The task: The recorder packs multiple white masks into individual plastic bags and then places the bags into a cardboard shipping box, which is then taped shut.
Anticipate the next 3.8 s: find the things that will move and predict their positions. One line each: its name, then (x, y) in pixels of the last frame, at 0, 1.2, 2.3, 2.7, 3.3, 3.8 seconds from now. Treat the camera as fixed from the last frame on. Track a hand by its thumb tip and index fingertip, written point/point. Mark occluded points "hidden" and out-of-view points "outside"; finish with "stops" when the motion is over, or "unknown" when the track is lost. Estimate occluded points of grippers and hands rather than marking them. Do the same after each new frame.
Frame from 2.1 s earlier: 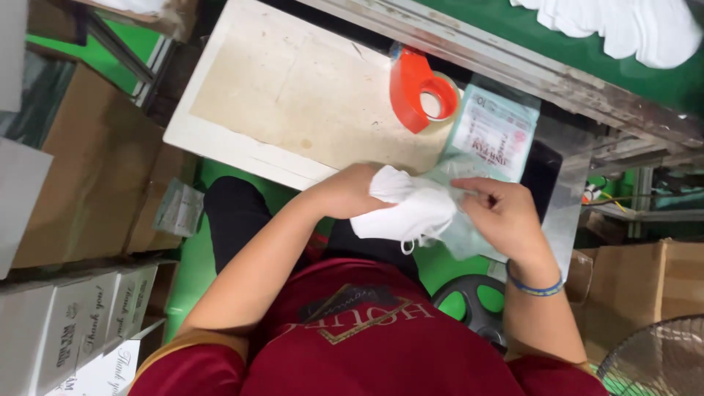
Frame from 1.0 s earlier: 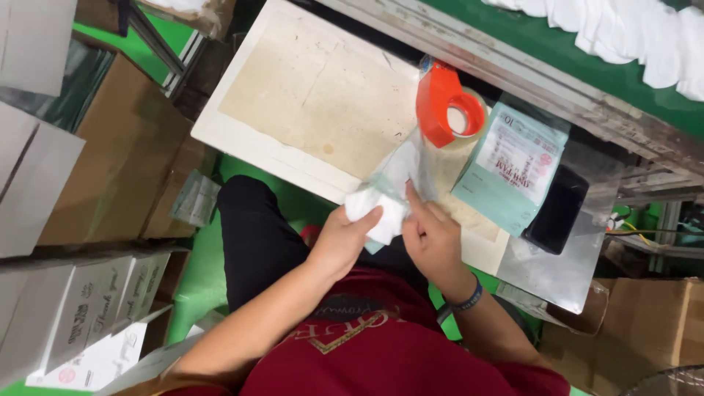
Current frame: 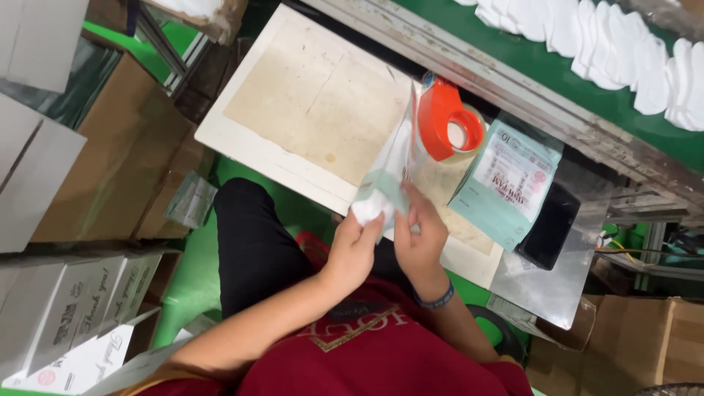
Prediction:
stack of white masks: (376, 200) (386, 257) (333, 147) (327, 112) (335, 112) (335, 112)
teal plastic mask bag: (391, 171) (390, 249) (337, 135) (329, 105) (341, 103) (341, 103)
stack of white masks: hidden hidden hidden outside outside (433, 129)
left hand: (381, 217)/(385, 201) (378, 239)/(372, 231) (323, 98)/(319, 94) (334, 65)/(329, 49) outside (411, 157)/(415, 99)
right hand: (397, 209)/(408, 185) (403, 237)/(398, 230) (430, 154)/(449, 136) (385, 113)/(401, 76) outside (431, 194)/(431, 139)

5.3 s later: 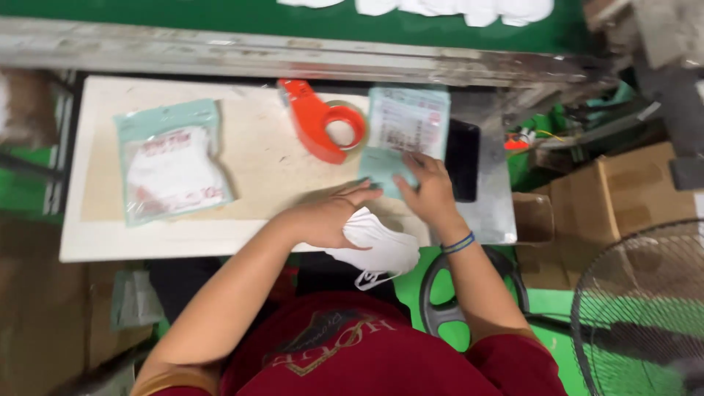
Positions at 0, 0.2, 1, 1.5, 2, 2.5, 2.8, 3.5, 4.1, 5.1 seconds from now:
stack of white masks: (376, 244) (391, 238) (357, 251) (389, 246) (390, 237) (388, 238) (367, 207) (238, 211) (349, 286) (257, 283)
teal plastic mask bag: (404, 137) (410, 138) (402, 137) (402, 139) (405, 142) (407, 143) (419, 189) (298, 168) (340, 281) (265, 267)
left hand: (359, 252)/(375, 195) (373, 249)/(387, 189) (347, 254)/(363, 204) (391, 247)/(392, 212) (389, 236)/(386, 209) (390, 236)/(389, 212) (356, 214)/(362, 187) (277, 207)/(274, 189) (344, 287)/(346, 271) (234, 264)/(226, 256)
right hand: (408, 175)/(415, 151) (443, 166)/(462, 137) (399, 170)/(398, 156) (402, 178)/(402, 165) (414, 159)/(411, 145) (406, 157)/(396, 139) (405, 164)/(390, 156) (283, 227)/(264, 193) (323, 275)/(303, 232) (305, 213)/(304, 203)

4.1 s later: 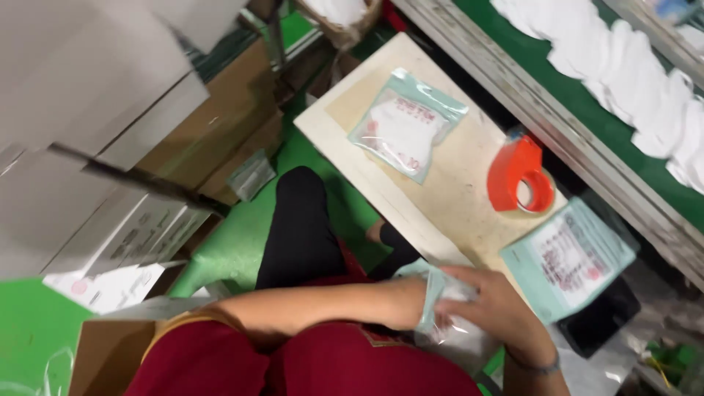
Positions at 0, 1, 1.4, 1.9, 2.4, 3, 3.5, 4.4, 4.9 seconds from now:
stack of white masks: (456, 324) (435, 264) (427, 243) (430, 139) (436, 134) stops
teal plastic mask bag: (451, 314) (440, 256) (432, 233) (434, 135) (435, 129) stops
stack of white masks: hidden hidden hidden outside (595, 20) (515, 237) (473, 244) (456, 287) (466, 319)
left hand: (441, 319)/(449, 310) (430, 235)/(425, 225) (410, 199)/(397, 192) (461, 61)/(464, 45) (587, 34)/outside (492, 240)/(519, 196) (448, 261)/(480, 218) (442, 295)/(471, 252) (461, 313)/(496, 288)
right hand: (446, 298)/(454, 254) (477, 244)/(481, 236) (479, 213)/(478, 209) (521, 89)/(561, 66) (535, 69)/(568, 63) (506, 291)/(518, 237) (455, 277)/(478, 243) (474, 282)/(481, 265) (516, 291)/(521, 286)

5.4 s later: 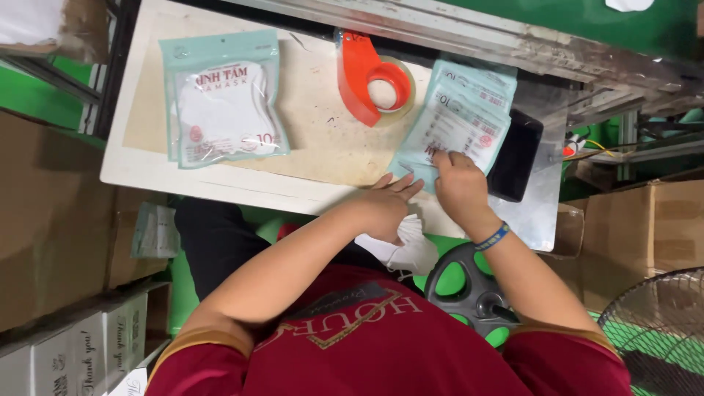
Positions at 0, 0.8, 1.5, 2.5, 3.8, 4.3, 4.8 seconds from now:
stack of white masks: (403, 246) (374, 173) (380, 237) (298, 111) stops
teal plastic mask bag: (451, 137) (443, 166) (376, 227) (293, 103) stops
stack of white masks: hidden hidden hidden outside (376, 211) (415, 213) (391, 221)
left hand: (394, 248)/(399, 218) (378, 179)/(381, 161) (339, 227)/(337, 215) outside (367, 217)/(366, 167) (374, 239)/(375, 185) (380, 221)/(396, 171)
right hand: (443, 177)/(437, 160) (381, 188)/(385, 160) (376, 225)/(372, 212) outside (380, 209)/(374, 178) (398, 178)/(399, 158) (431, 174)/(434, 175)

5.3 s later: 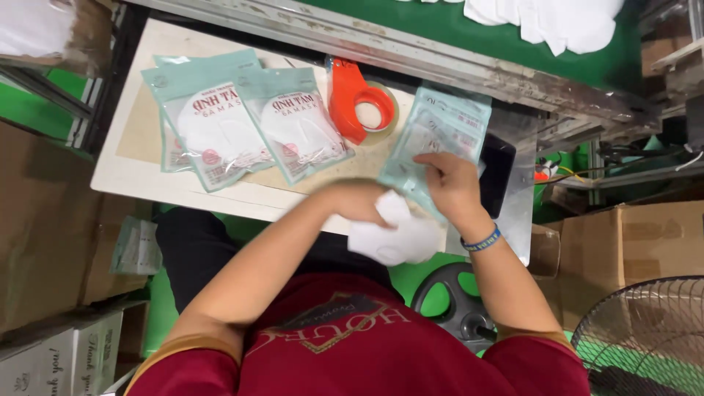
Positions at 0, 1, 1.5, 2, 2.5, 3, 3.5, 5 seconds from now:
stack of white masks: (394, 233) (391, 258) (381, 254) (348, 230) (347, 218) (281, 141) (270, 93) (270, 93)
teal plastic mask bag: (431, 154) (395, 253) (381, 245) (347, 220) (349, 210) (282, 128) (264, 84) (264, 84)
stack of white masks: hidden hidden hidden hidden hidden outside outside (372, 221)
left hand: (387, 234)/(394, 193) (378, 275)/(386, 268) (358, 230)/(352, 220) (313, 205)/(304, 189) (322, 205)/(316, 195) (265, 73)/(258, 68) outside (366, 218)/(366, 184)
right hand: (430, 171)/(417, 158) (371, 267)/(364, 229) (385, 222)/(387, 214) (379, 188)/(377, 187) (364, 195)/(360, 186) (339, 91)/(342, 75) outside (375, 208)/(380, 168)

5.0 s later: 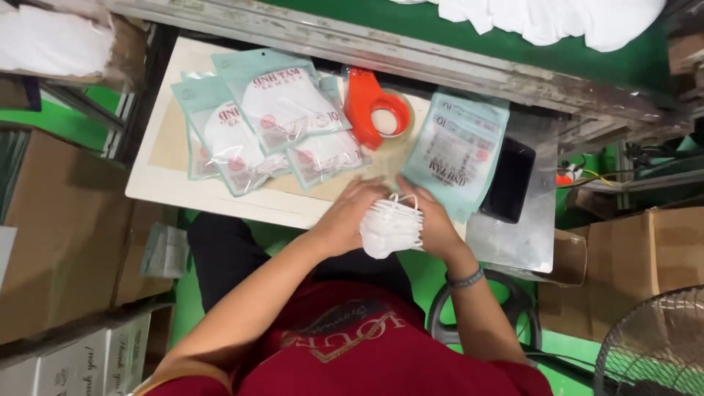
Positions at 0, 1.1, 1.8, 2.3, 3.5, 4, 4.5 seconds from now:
stack of white masks: (391, 227) (416, 250) (418, 249) (418, 199) hidden (390, 277) (301, 178)
teal plastic mask bag: (453, 157) (461, 151) (452, 149) (473, 150) (380, 189) (391, 264) (317, 153)
left hand: (385, 223)/(384, 189) (415, 247)/(416, 212) (423, 249)/(430, 221) (411, 198)/(414, 176) (369, 195)/(366, 193) (376, 256)/(372, 220) (246, 140)/(217, 112)
right hand: (393, 213)/(399, 172) (443, 196)/(444, 186) (448, 175)/(440, 161) (480, 172)/(470, 162) unknown

